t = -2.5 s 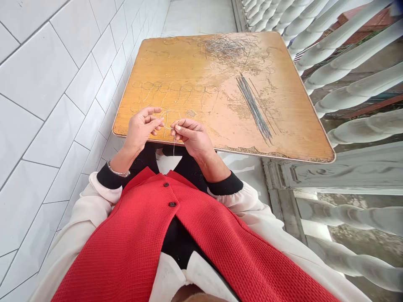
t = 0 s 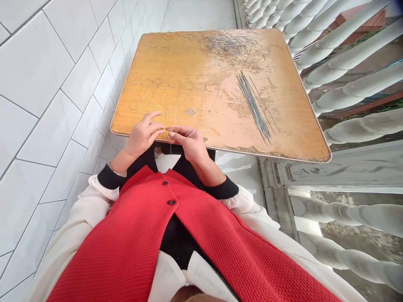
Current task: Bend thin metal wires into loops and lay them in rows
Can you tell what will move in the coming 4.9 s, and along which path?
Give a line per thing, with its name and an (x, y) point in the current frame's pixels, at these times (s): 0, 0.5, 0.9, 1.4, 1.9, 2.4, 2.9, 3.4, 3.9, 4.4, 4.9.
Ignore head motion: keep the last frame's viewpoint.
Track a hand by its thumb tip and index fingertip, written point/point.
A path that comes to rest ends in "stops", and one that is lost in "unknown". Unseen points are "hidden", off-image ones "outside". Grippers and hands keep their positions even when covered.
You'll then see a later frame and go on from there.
left hand: (163, 129)/(162, 129) (165, 127)/(164, 128) (167, 127)/(163, 129) (172, 130)/(165, 131) (171, 133)/(175, 111) (164, 131)/(173, 119) (157, 122)/(173, 112) (158, 118)/(174, 120) (157, 113)/(173, 118) (161, 120)/(170, 116) (165, 120)/(166, 120)
right hand: (167, 133)/(167, 130) (166, 135)/(166, 132) (168, 131)/(167, 129) (172, 125)/(171, 125) stops

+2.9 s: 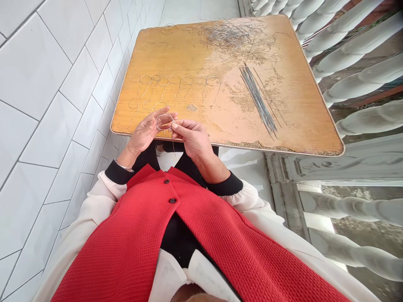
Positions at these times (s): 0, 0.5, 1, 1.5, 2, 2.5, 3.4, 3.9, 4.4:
thin metal wire: (172, 127) (171, 127) (172, 127) (173, 127) (171, 128) (170, 129) (181, 115) (180, 115) (181, 112)
left hand: (156, 121)/(173, 110) (157, 117)/(174, 118) (156, 112)/(173, 116) (160, 118)/(169, 114) (165, 118)/(166, 118) (162, 113)/(163, 116) (174, 103)/(172, 107) (168, 125)/(172, 122) (188, 145)/(184, 128)
right hand: (170, 125)/(171, 129) (168, 126)/(171, 132) (168, 126)/(170, 130) (170, 123)/(172, 129) (170, 124)/(171, 127) (166, 132)/(168, 129) (180, 120)/(180, 113) (194, 120)/(188, 117) (187, 117)/(176, 119)

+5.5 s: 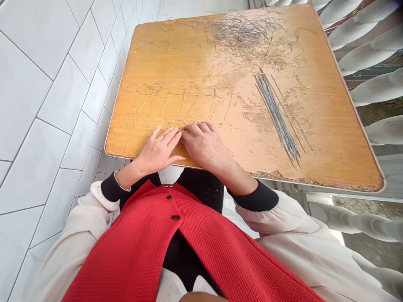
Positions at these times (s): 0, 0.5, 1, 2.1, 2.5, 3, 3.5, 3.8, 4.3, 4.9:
thin metal wire: (159, 44) (159, 44) (159, 44) (159, 44) (168, 49) (244, 1) (203, 131) (236, 156) (228, 150) (207, 177)
left hand: (183, 158)/(181, 134) (173, 167)/(171, 146) (167, 163)/(166, 145) (131, 132)/(136, 124) (135, 135)/(141, 127) (125, 118)/(123, 103) (182, 125)/(178, 106) (179, 138)/(182, 138) (180, 142)/(186, 149) (182, 151)/(189, 154)
right hand: (182, 137)/(178, 137) (180, 152)/(174, 144) (172, 150)/(168, 143) unknown

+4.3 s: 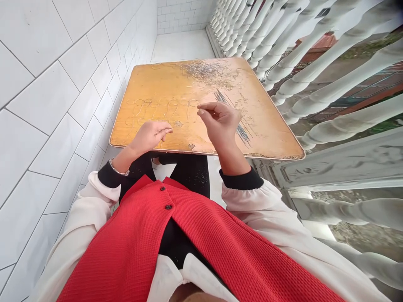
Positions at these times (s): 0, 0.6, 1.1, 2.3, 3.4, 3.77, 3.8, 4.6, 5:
thin metal wire: (188, 115) (180, 132) (178, 134) (179, 136) (182, 144) (178, 144) (176, 144) (175, 142) (168, 146)
left hand: (168, 129)/(172, 135) (169, 135)/(175, 139) (159, 132)/(163, 135) (162, 122)/(166, 126) (163, 124)/(165, 127) (167, 124)/(169, 125) (167, 124)/(169, 125) (162, 121)/(164, 123) (170, 131)/(171, 139)
right hand: (197, 108)/(197, 111) (186, 133)/(180, 132) (193, 133)/(189, 135) (172, 125)/(170, 131) (176, 125)/(174, 128) (176, 126)/(174, 129) (175, 126)/(174, 129) (173, 129)/(177, 128) (169, 134)/(173, 136)

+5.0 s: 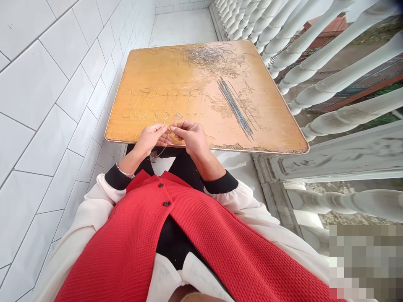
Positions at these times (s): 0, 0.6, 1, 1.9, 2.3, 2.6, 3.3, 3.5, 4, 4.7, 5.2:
left hand: (169, 124)/(170, 133) (171, 133)/(175, 138) (172, 140)/(173, 142) (167, 130)/(167, 133) (166, 129)/(168, 130) (163, 130)/(164, 134) (160, 132)/(160, 136) (159, 131)/(160, 132) (159, 130)/(163, 128) (163, 129)/(164, 133) (163, 134)/(163, 136)
right hand: (167, 128)/(172, 129) (164, 116)/(165, 121) (165, 122)/(172, 128) (169, 121)/(172, 127) (170, 124)/(166, 129) (171, 127)/(168, 132) (167, 132)/(164, 135) (169, 132)/(165, 131) (168, 128)/(166, 129) (166, 129)/(169, 133) (164, 132)/(171, 136)

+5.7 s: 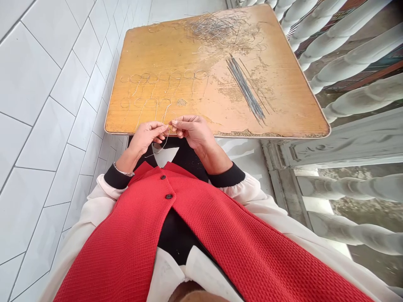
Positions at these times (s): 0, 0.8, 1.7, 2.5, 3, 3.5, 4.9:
thin metal wire: (167, 137) (168, 141) (169, 139) (169, 137) (158, 135) (159, 136) (151, 137)
left hand: (167, 126)/(167, 130) (171, 133)/(171, 135) (169, 128)/(167, 132) (165, 120)/(164, 124) (157, 109)/(155, 115) (164, 119)/(166, 122) (155, 102)/(154, 109)
right hand: (167, 122)/(174, 127) (167, 120)/(175, 126) (167, 120)/(175, 126) (166, 119)/(173, 127) (159, 136)/(161, 139) (159, 134)/(161, 139) (158, 144)/(152, 146)

